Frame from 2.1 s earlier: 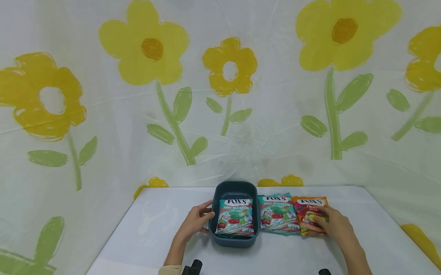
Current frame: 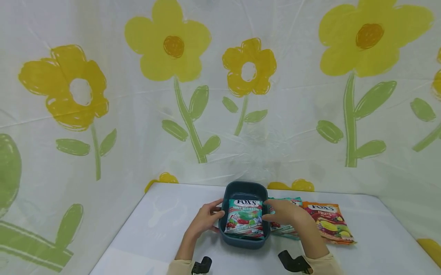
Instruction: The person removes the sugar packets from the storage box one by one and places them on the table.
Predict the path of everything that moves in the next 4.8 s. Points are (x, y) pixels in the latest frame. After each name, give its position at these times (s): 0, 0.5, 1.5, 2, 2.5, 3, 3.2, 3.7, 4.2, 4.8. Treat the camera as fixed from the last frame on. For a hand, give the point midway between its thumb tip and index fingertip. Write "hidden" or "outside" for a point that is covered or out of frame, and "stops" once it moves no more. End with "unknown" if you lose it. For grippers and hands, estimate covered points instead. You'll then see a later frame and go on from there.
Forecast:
teal Fox's Mint Blossom candy packet: (245, 218) (245, 218) (245, 218) (243, 217) (242, 215) (240, 213) (238, 213) (239, 214) (238, 213) (239, 210)
right hand: (262, 214) (245, 213) (242, 211) (245, 211) (245, 210) (238, 199) (234, 198) (237, 201) (235, 200) (241, 197)

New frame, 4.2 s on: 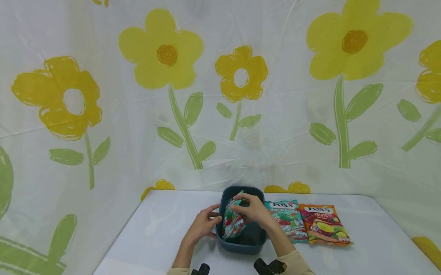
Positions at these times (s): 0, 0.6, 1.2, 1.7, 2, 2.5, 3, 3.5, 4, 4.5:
teal Fox's Mint Blossom candy packet: (234, 217) (236, 214) (241, 210) (245, 211) (248, 211) (254, 213) (264, 215) (276, 219) (285, 222) (292, 230)
right hand: (231, 205) (237, 201) (247, 197) (253, 199) (255, 199) (264, 200) (275, 202) (286, 206) (297, 210) (304, 216)

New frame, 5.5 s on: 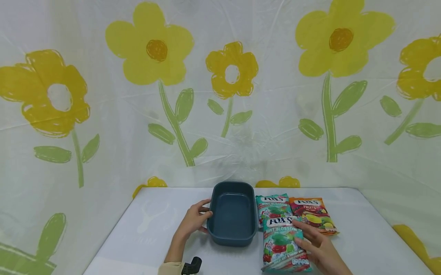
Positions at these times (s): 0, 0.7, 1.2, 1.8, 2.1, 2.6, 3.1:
teal Fox's Mint Blossom candy packet: (284, 245) (282, 252) stops
right hand: (294, 226) (292, 236) (290, 236) (287, 246) (287, 249) stops

